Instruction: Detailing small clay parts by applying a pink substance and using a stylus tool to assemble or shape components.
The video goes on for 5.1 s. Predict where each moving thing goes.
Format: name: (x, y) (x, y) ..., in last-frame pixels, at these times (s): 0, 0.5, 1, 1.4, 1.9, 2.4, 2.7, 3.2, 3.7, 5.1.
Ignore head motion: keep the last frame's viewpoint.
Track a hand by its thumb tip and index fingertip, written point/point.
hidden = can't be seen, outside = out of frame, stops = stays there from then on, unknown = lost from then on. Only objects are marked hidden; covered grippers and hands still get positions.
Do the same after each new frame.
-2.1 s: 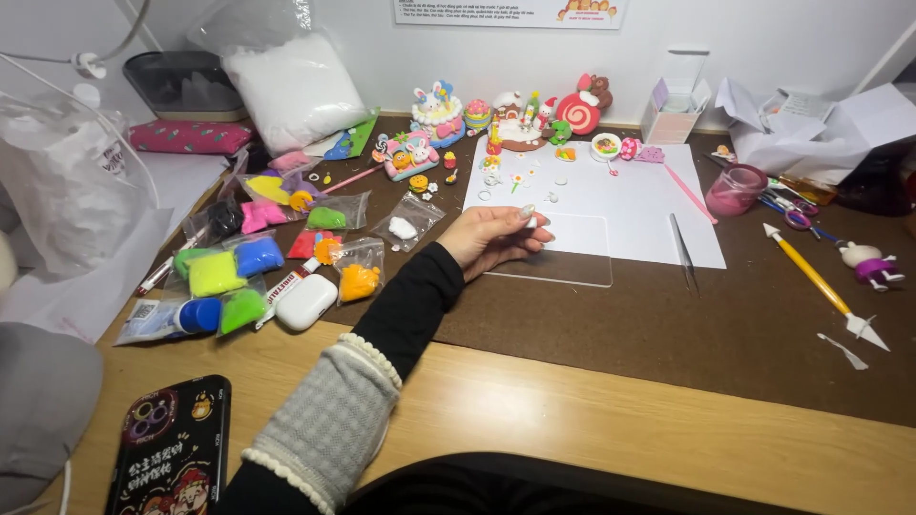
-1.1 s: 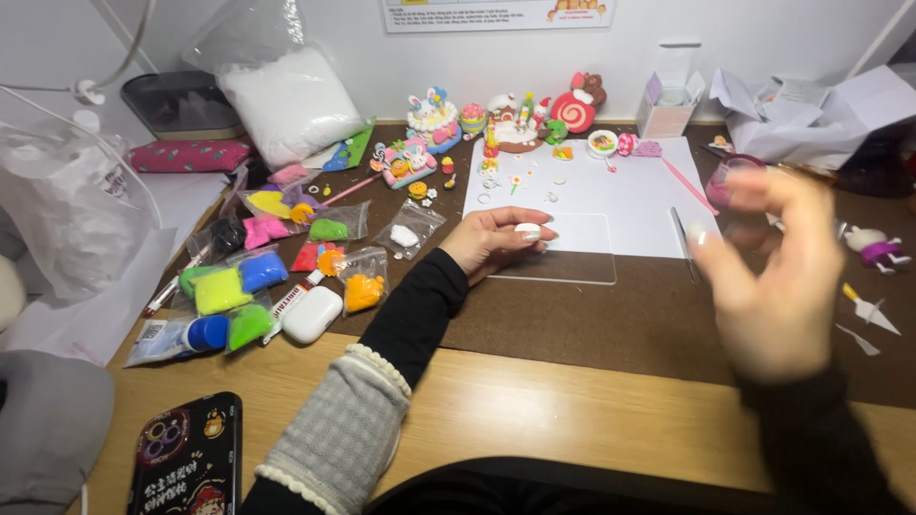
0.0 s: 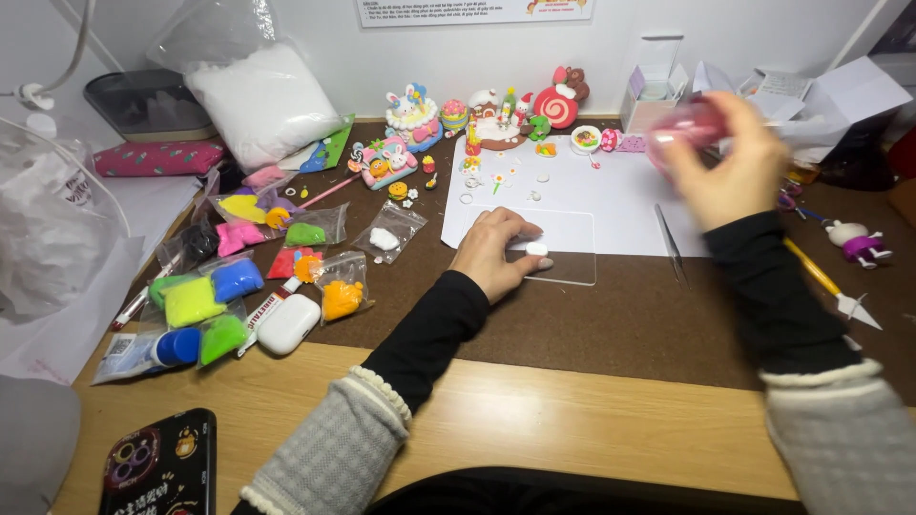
pink glass jar: (684, 133) (560, 209) (555, 213) (580, 196) (546, 229) (546, 229) (545, 227) (543, 230) (542, 228) (569, 203)
small white clay piece: (537, 249) (535, 248) (533, 246) (531, 246) hidden hidden hidden hidden hidden (532, 230)
left hand: (549, 263)/(540, 236) (544, 263)/(530, 227) (543, 260)/(530, 233) (542, 262)/(533, 229) (535, 271)/(531, 213) (534, 269)/(532, 219) (534, 269)/(531, 221) (534, 268)/(532, 223) (535, 266)/(531, 221) (539, 234)/(540, 233)
right hand: (662, 140)/(696, 103) (540, 225)/(552, 175) (536, 229)/(550, 180) (563, 207)/(578, 160) (529, 246)/(531, 196) (530, 243)/(535, 196) (529, 244)/(533, 197) (529, 247)/(532, 200) (528, 246)/(533, 199) (579, 191)/(573, 182)

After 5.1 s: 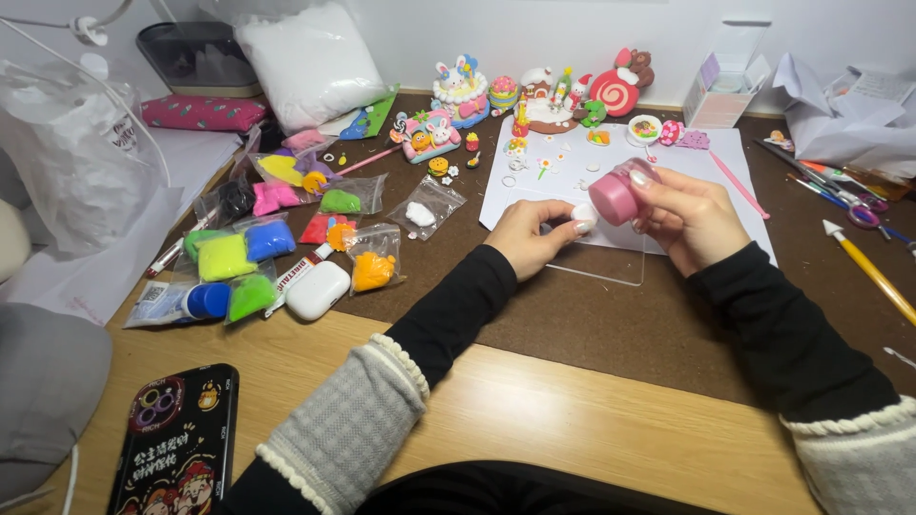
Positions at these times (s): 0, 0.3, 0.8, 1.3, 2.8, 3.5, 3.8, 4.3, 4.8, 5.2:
pink glass jar: (620, 193) (640, 180) (635, 183) (636, 201) (609, 219) (603, 212) (617, 214) (610, 217) (621, 223) (630, 218)
small white clay piece: (584, 216) (585, 217) (582, 229) (576, 229) stops
left hand: (586, 223)/(587, 222) (587, 227)/(581, 231) (581, 242)/(567, 230) (591, 261)/(575, 203) (601, 272)/(574, 218) (602, 273)/(553, 218) (605, 273)/(554, 216) (605, 273)/(554, 209) (559, 241)/(583, 211) (569, 240)/(576, 220)
right hand: (636, 180)/(630, 171) (652, 166)/(641, 170) (646, 169)/(641, 167) (620, 207)/(637, 162) (588, 240)/(600, 191) (588, 232)/(595, 182) (600, 238)/(607, 185) (599, 240)/(603, 187) (611, 245)/(611, 193) (616, 237)/(620, 184)

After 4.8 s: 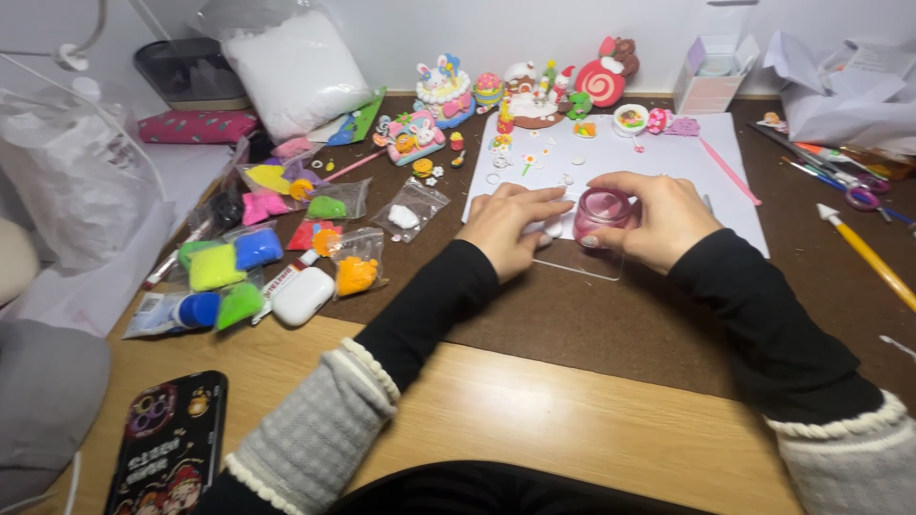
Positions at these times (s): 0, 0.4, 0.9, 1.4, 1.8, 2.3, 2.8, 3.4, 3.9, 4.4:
pink glass jar: (604, 217) (614, 212) (613, 211) (614, 209) (607, 209) (597, 209) (620, 208) (604, 215) (600, 210) (620, 210)
left hand: (544, 238)/(567, 206) (554, 237)/(561, 216) (554, 232)/(556, 216) (539, 236)/(529, 206) (560, 233)/(564, 214) (561, 233)/(565, 217) (548, 235)/(577, 204) (565, 232)/(568, 215) stops

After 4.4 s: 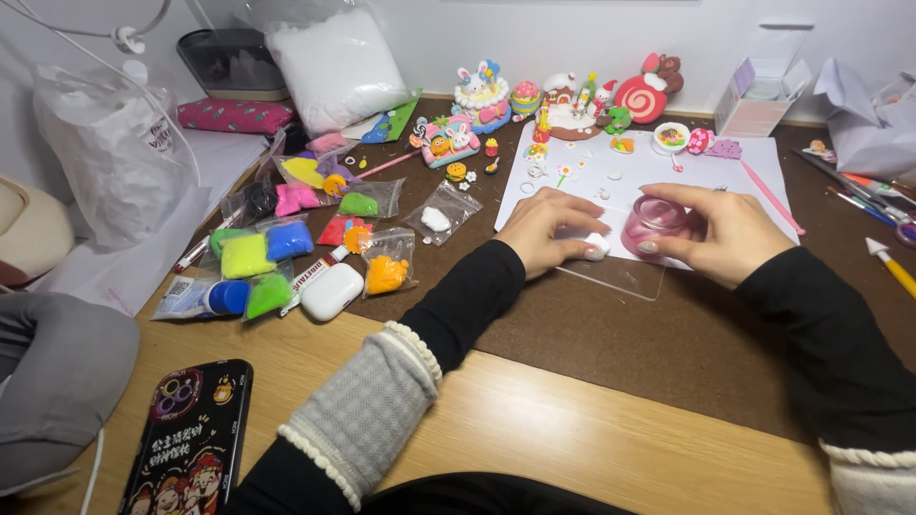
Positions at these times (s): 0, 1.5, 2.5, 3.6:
pink glass jar: (657, 227) (658, 213) (614, 224) (646, 204)
left hand: (600, 250)/(607, 231) (591, 249)/(600, 228) (596, 265)/(592, 209) (596, 247)/(595, 229)
right hand: (644, 247)/(644, 196) (641, 229)/(648, 174) (611, 231)/(612, 180) (632, 216)/(645, 165)

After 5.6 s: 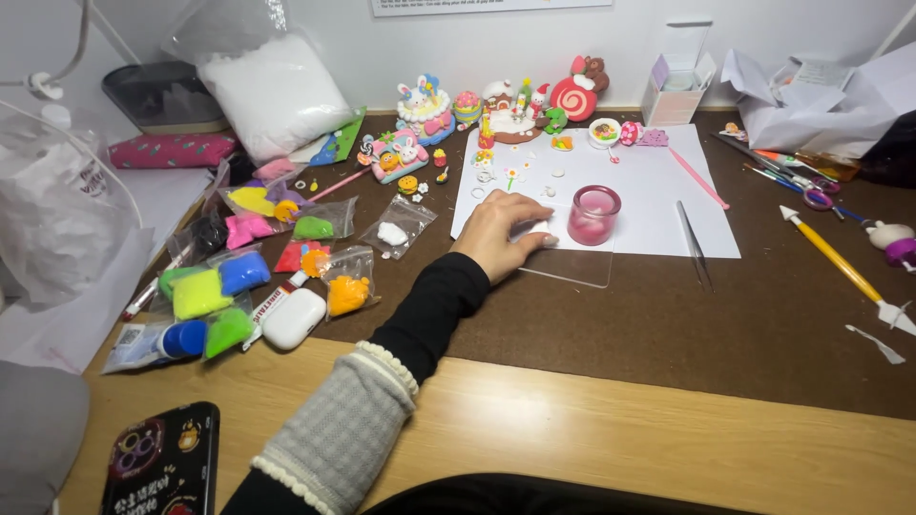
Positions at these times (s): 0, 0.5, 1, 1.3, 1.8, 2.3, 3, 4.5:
pink glass jar: (594, 215) (594, 215) (586, 226) (582, 224) (615, 207) (640, 193) (640, 193) (557, 214)
left hand: (548, 239)/(553, 214) (537, 246)/(544, 208) (543, 239)/(542, 225) (545, 238)/(543, 222) (543, 228)/(547, 210) (556, 233)/(557, 188) (537, 219)/(548, 196) (553, 259)/(539, 193)

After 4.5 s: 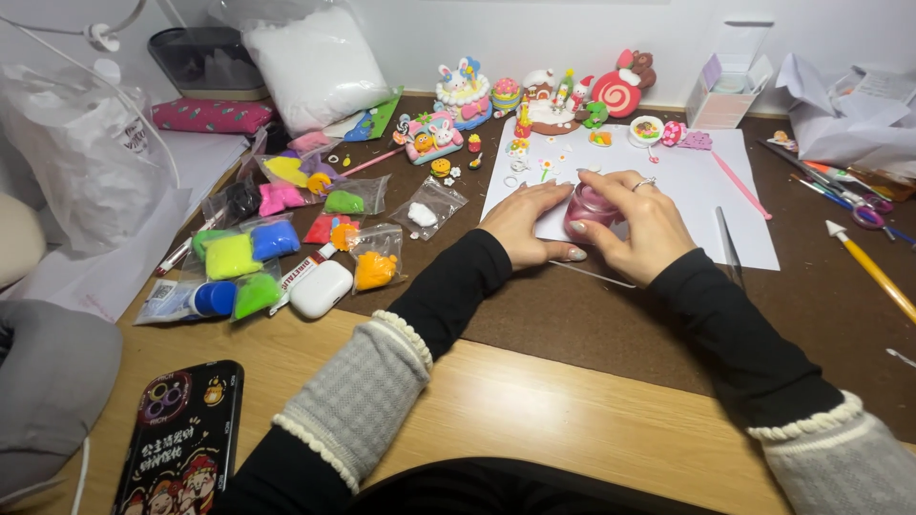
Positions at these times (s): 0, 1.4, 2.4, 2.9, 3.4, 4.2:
pink glass jar: (593, 210) (605, 208) (624, 228) (632, 226) (613, 225) (635, 220)
left hand: (583, 255)/(574, 189) (593, 237)/(590, 202) (578, 257)/(588, 218) (577, 255)/(588, 216) (578, 256)/(589, 216) (578, 255)/(586, 205)
right hand: (581, 224)/(580, 175) (602, 208)/(603, 168) (605, 245)/(608, 197) (612, 245)/(614, 194) (601, 240)/(608, 194) (619, 239)/(617, 188)

